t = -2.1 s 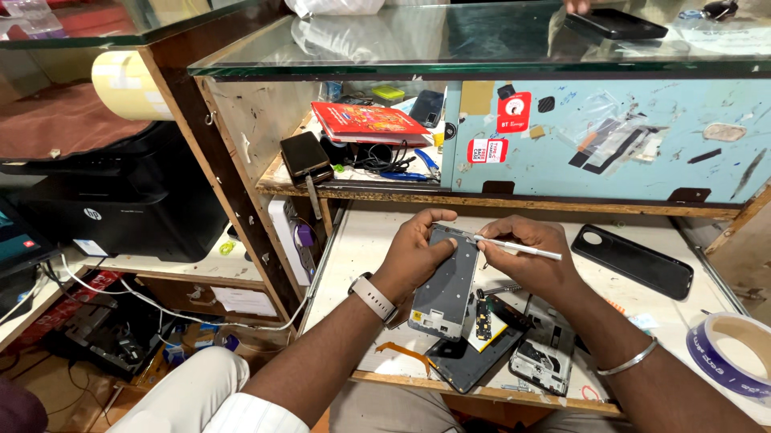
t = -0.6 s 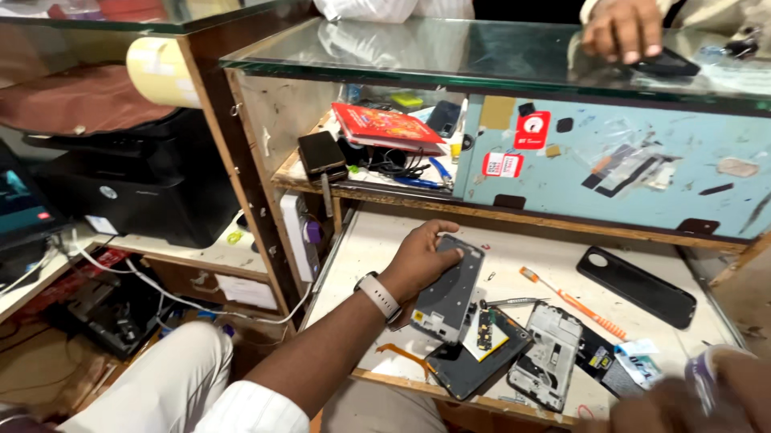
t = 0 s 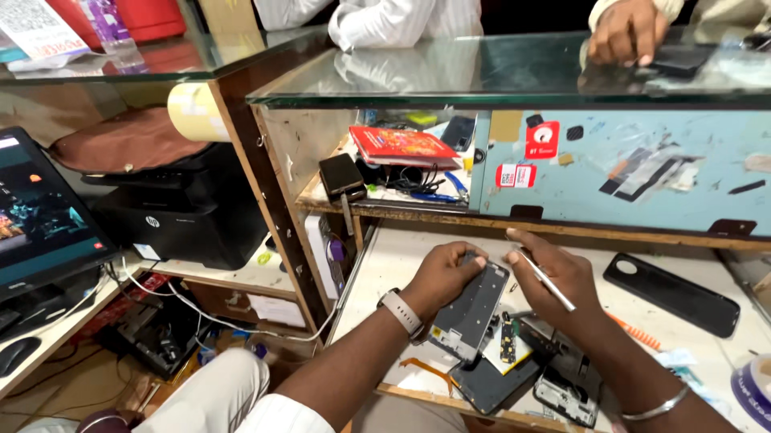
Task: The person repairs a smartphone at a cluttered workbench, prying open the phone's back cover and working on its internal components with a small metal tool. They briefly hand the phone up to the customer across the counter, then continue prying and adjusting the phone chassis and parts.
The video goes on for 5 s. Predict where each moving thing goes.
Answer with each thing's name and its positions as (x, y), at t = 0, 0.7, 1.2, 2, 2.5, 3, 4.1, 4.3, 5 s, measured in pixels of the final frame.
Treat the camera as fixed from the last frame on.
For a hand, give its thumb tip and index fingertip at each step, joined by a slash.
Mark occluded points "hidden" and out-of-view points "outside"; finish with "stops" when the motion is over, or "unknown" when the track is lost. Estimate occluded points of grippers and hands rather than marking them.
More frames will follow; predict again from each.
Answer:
grey phone chassis: (471, 308) (472, 299) (469, 301) (471, 296) (474, 298) (471, 303) (477, 293) (481, 296) (471, 295)
right hand: (513, 258)/(512, 237) (504, 267)/(506, 252) (503, 267)/(506, 255) (504, 265)/(509, 252) (503, 266)/(506, 254) (500, 270)/(504, 261) (508, 264)/(507, 249) (507, 264)/(508, 252) (506, 272)/(508, 253)

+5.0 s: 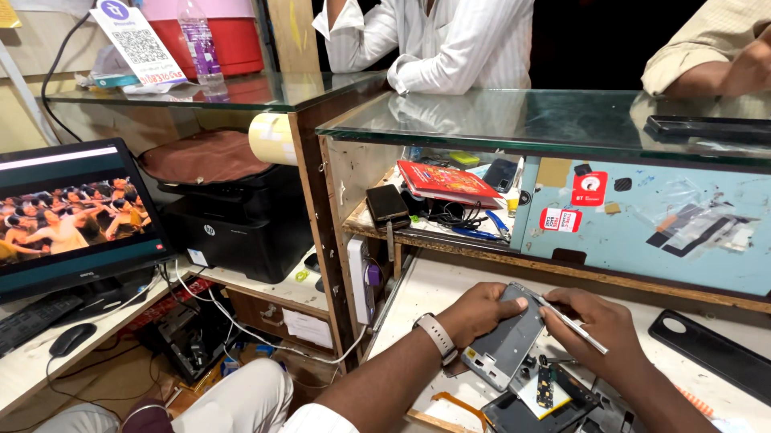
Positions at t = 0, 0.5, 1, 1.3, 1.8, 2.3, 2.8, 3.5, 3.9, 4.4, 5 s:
grey phone chassis: (507, 337) (508, 336) (508, 339) (513, 350) (512, 332) (517, 322) (520, 320) (521, 337) (537, 324) (528, 293) (544, 319)
thin silver metal tool: (571, 324) (577, 317) (573, 321) (570, 325) (582, 318) (593, 313) (617, 305) (584, 322) (605, 307) (673, 303) (638, 320)
left hand: (524, 304)/(527, 310) (523, 302)/(527, 308) (527, 306)/(531, 310) (535, 316)/(538, 324) (524, 315)/(521, 312) (519, 302)/(519, 296) (518, 298)/(513, 303) (533, 319)/(521, 313) (534, 312)/(521, 299) (510, 273)/(496, 288) (535, 293)/(513, 307)
right hand: (546, 317)/(550, 298) (546, 310)/(550, 295) (545, 311)/(548, 301) (542, 315)/(545, 305) (553, 306)/(558, 296) (559, 302)/(563, 292) (577, 285)/(568, 278) (552, 306)/(550, 302) (567, 291)/(569, 289) (650, 272)/(685, 250) (592, 299)/(617, 265)

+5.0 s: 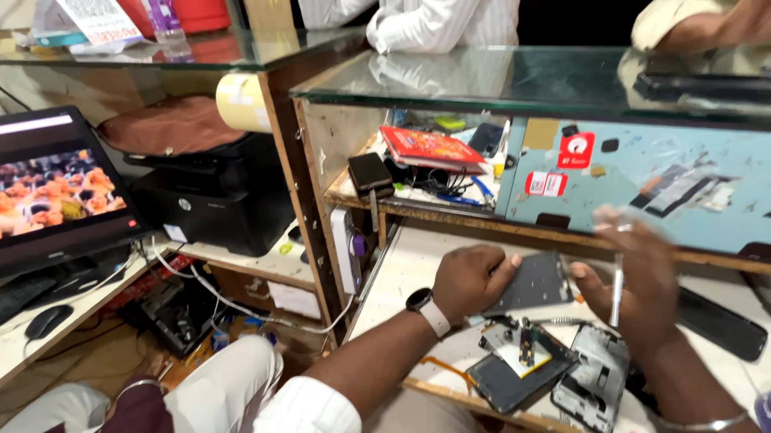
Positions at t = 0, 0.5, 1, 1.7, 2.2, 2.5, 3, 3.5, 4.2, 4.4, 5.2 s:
grey phone chassis: (526, 284) (517, 295) (519, 295) (504, 306) (509, 292) (511, 284) (506, 286) (504, 286) (498, 279) (492, 271) (486, 272)
thin silver metal tool: (617, 283) (579, 285) (580, 281) (548, 236) (567, 244) (673, 221) (559, 273) (546, 265) (574, 267) (539, 273) (530, 275)
left hand: (518, 259)/(497, 274) (517, 269)/(492, 278) (517, 269)/(491, 279) (499, 279)/(491, 275) (509, 264)/(488, 277) (507, 260)/(485, 274) (504, 257)/(482, 272) (505, 259)/(490, 268) (497, 254)/(483, 267) (489, 242)/(476, 254) (491, 235)/(470, 264)
right hand: (573, 263)/(599, 229) (543, 266)/(548, 263) (546, 261)/(548, 268) (475, 246)/(542, 191) (515, 249)/(567, 201) (609, 216)/(692, 188) (526, 253)/(529, 252) (520, 252)/(517, 252) (550, 238)/(547, 224) (510, 261)/(527, 226) (489, 275)/(527, 224)

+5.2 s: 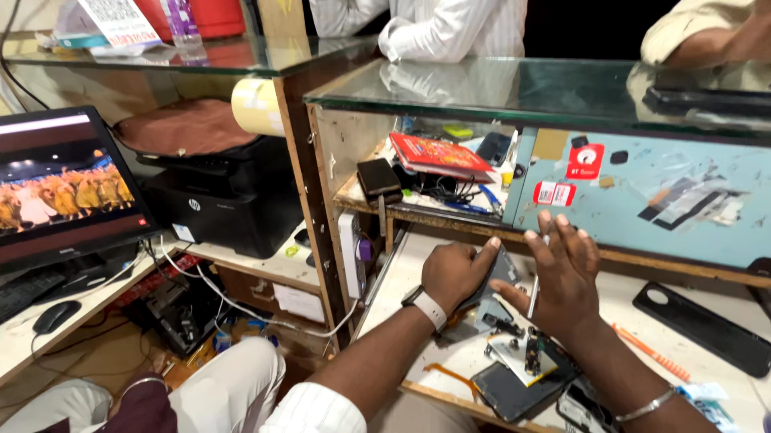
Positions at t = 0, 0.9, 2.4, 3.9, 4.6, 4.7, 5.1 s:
grey phone chassis: (492, 279) (490, 279) (498, 304) (495, 295) (495, 296) (496, 297) (499, 305)
thin silver metal tool: (536, 283) (541, 273) (541, 277) (552, 284) (531, 288) stops
left hand: (498, 242)/(476, 270) (496, 243)/(475, 268) (507, 276)/(486, 283) (491, 267)/(482, 270) (496, 267)/(485, 273) (497, 266)/(486, 272) (501, 277)/(488, 281)
right hand: (496, 281)/(534, 232) (512, 269)/(539, 230) (517, 275)/(512, 268) (527, 258)/(525, 239) (512, 275)/(514, 265) stops

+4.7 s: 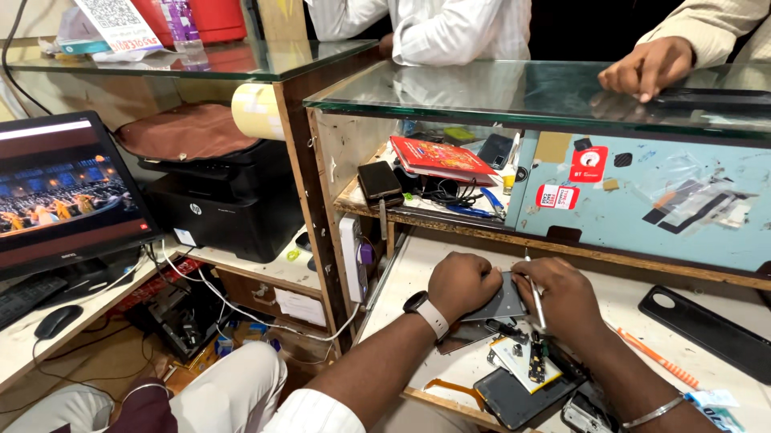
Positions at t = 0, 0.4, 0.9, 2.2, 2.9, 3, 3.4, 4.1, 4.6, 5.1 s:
grey phone chassis: (500, 302) (503, 310) (497, 318) (500, 292) (498, 292) (500, 292) (499, 294) (500, 268) (498, 273) (501, 281)
thin silver metal tool: (535, 293) (536, 294) (523, 309) (565, 273) (562, 276) (564, 273) (561, 274) (577, 265) (568, 271) (563, 276)
left hand: (500, 270)/(489, 276) (505, 281)/(491, 286) (504, 286)/(493, 287) (496, 264)/(486, 270) (495, 266)/(484, 274) (494, 265)/(485, 272) (493, 272)/(490, 273) (468, 240)/(472, 244) (467, 240)/(474, 245) (473, 243)/(480, 250)
right hand: (514, 279)/(516, 270) (518, 282)/(519, 271) (521, 294)/(513, 286) (532, 271)/(534, 264) (526, 277)/(528, 267) (528, 274)/(529, 266) (527, 276)/(527, 268) (542, 260)/(543, 250) (534, 270)/(536, 255) (525, 276)/(526, 261)

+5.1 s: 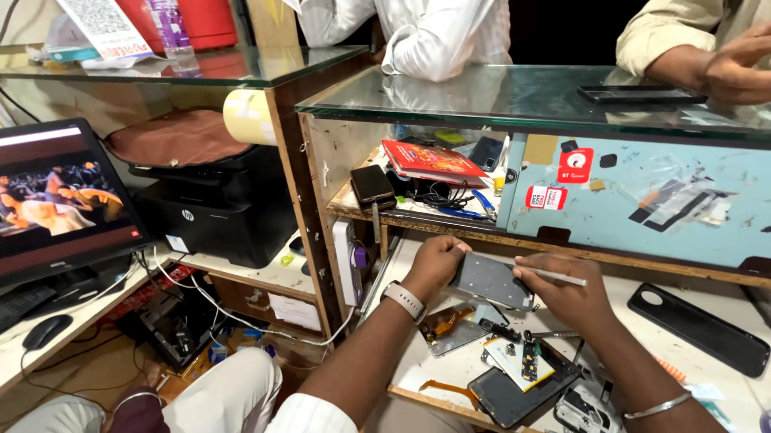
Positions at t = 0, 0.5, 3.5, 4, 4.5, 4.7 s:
grey phone chassis: (494, 281) (494, 289) (500, 298) (496, 282) (517, 291) (516, 291)
left hand: (466, 245)/(472, 252) (479, 254)/(482, 258) (508, 263)/(512, 269) (505, 256)/(513, 255) (498, 268)/(505, 259) (499, 258)/(505, 262)

